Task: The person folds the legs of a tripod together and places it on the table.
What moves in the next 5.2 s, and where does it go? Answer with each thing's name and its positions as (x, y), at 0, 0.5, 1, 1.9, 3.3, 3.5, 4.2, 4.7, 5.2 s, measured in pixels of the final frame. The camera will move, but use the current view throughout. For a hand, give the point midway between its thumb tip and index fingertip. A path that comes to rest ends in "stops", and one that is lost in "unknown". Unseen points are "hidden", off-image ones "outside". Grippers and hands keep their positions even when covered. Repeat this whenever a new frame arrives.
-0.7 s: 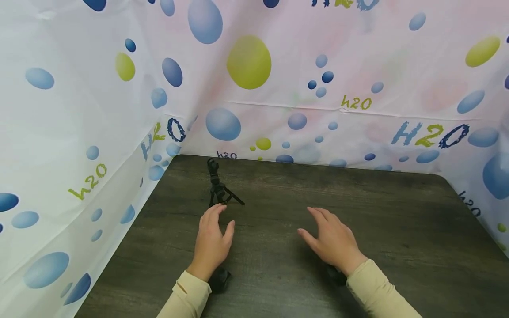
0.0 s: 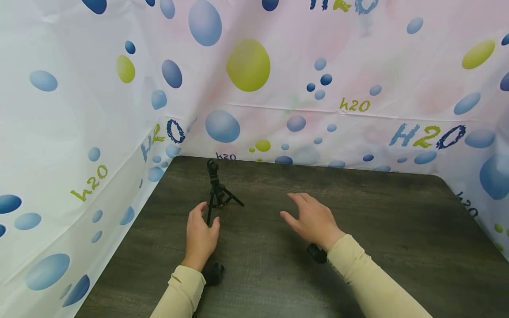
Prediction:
right hand: (285, 206) (265, 198) (253, 187) (220, 170) (210, 164) stops

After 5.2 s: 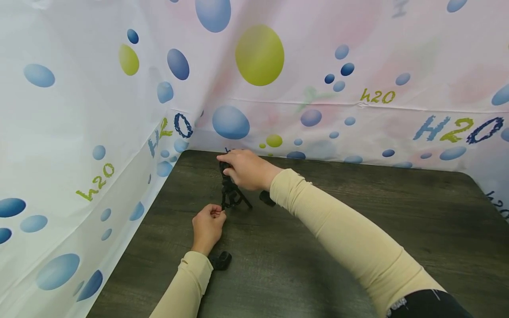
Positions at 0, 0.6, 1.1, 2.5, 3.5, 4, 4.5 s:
left hand: (222, 213) (223, 211) (223, 210) (225, 207) (225, 207) (224, 205) (224, 201)
right hand: (219, 165) (219, 166) (219, 166) (220, 167) (225, 166) (242, 186) (246, 200)

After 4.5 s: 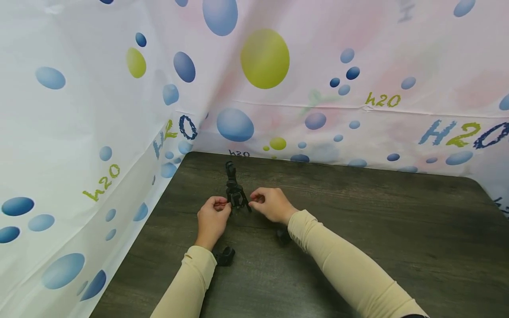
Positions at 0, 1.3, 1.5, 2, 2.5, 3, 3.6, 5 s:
right hand: (249, 202) (246, 203) (246, 203) (246, 203) (245, 207) (236, 215) (247, 211) (248, 210)

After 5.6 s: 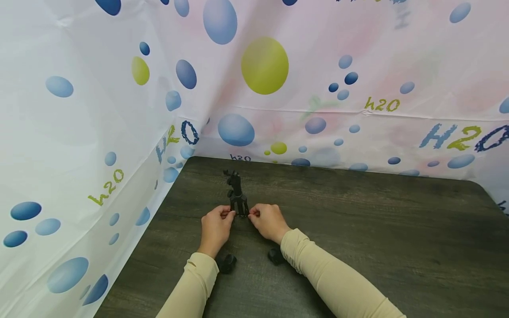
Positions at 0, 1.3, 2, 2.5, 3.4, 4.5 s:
small black tripod: (238, 196) (237, 197) (237, 196) (235, 197) (231, 195) (231, 206)
left hand: (233, 210) (227, 179) (232, 177) (228, 175) (197, 177) (201, 197)
right hand: (248, 216) (246, 202) (243, 201) (242, 206) (251, 202) (251, 206)

